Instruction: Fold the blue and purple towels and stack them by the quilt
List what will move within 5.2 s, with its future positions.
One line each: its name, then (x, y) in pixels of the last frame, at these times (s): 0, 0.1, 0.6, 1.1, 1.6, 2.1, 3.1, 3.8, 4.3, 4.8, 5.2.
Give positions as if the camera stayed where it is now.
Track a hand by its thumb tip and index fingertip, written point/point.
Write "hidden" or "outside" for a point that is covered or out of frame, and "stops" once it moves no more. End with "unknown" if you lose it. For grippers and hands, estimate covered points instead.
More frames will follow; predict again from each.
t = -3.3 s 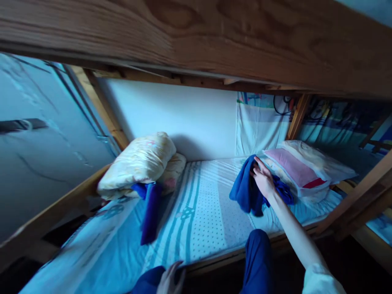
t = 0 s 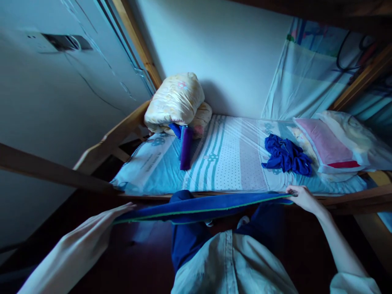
blue towel with green trim: (205, 208) (210, 208) (225, 205) (232, 149) (226, 155) (228, 170) (227, 166) (229, 164) (229, 163) (229, 163) (226, 165)
left hand: (109, 228)/(128, 202) (111, 228)/(133, 208) (155, 191)/(158, 195) (178, 138)/(181, 137) (192, 169)/(197, 169) unknown
right hand: (285, 195)/(287, 197) (289, 196)/(290, 199) (294, 186)/(293, 189) (286, 142)/(282, 141) (266, 170)/(263, 169) (267, 192)/(261, 188) (271, 163)/(271, 162) (256, 158)/(256, 157) (249, 161)/(250, 157) (251, 159)/(253, 155) (258, 155)/(259, 155)

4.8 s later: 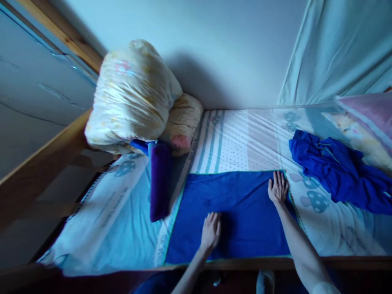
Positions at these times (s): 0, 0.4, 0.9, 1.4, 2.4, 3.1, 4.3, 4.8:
left hand: (216, 218)/(220, 213) (190, 175)/(193, 172) (191, 165)/(189, 168) (205, 201)/(204, 188) (206, 199)/(204, 187) (200, 207)/(198, 193) (235, 276)/(240, 260) (236, 257)/(239, 237)
right hand: (271, 180)/(274, 171) (282, 171)/(283, 169) (286, 170)/(285, 169) (285, 170)/(284, 169) (267, 198)/(268, 185) (284, 214)/(286, 200) (243, 263)/(241, 259) unknown

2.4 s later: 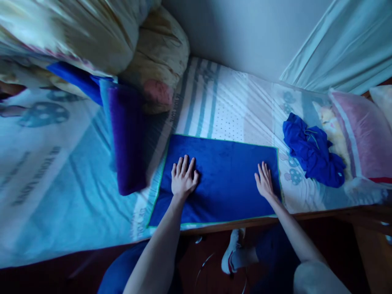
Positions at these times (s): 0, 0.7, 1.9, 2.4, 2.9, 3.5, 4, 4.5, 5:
blue towel with green trim: (219, 180) (219, 180) (219, 180) (219, 180) (219, 180) (226, 178) (228, 180) (230, 201) outside
left hand: (196, 171)/(194, 157) (190, 178)/(186, 164) (228, 235)/(231, 222) (228, 220)/(230, 205) (231, 178)/(231, 172) (229, 150)/(231, 148) (229, 144)/(232, 144) (215, 131)/(222, 129) unknown
right hand: (258, 172)/(260, 161) (270, 186)/(272, 175) (236, 225)/(233, 222) unknown

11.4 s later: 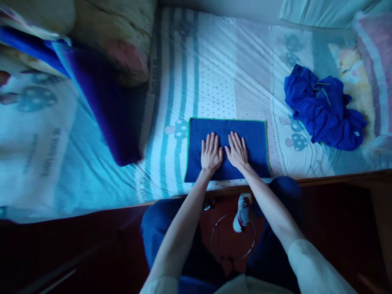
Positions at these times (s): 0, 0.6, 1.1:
left hand: (219, 146)/(215, 133) (209, 165)/(199, 153) (193, 176)/(185, 166)
right hand: (231, 144)/(233, 131) (242, 161)/(245, 149) (262, 166)/(265, 157)

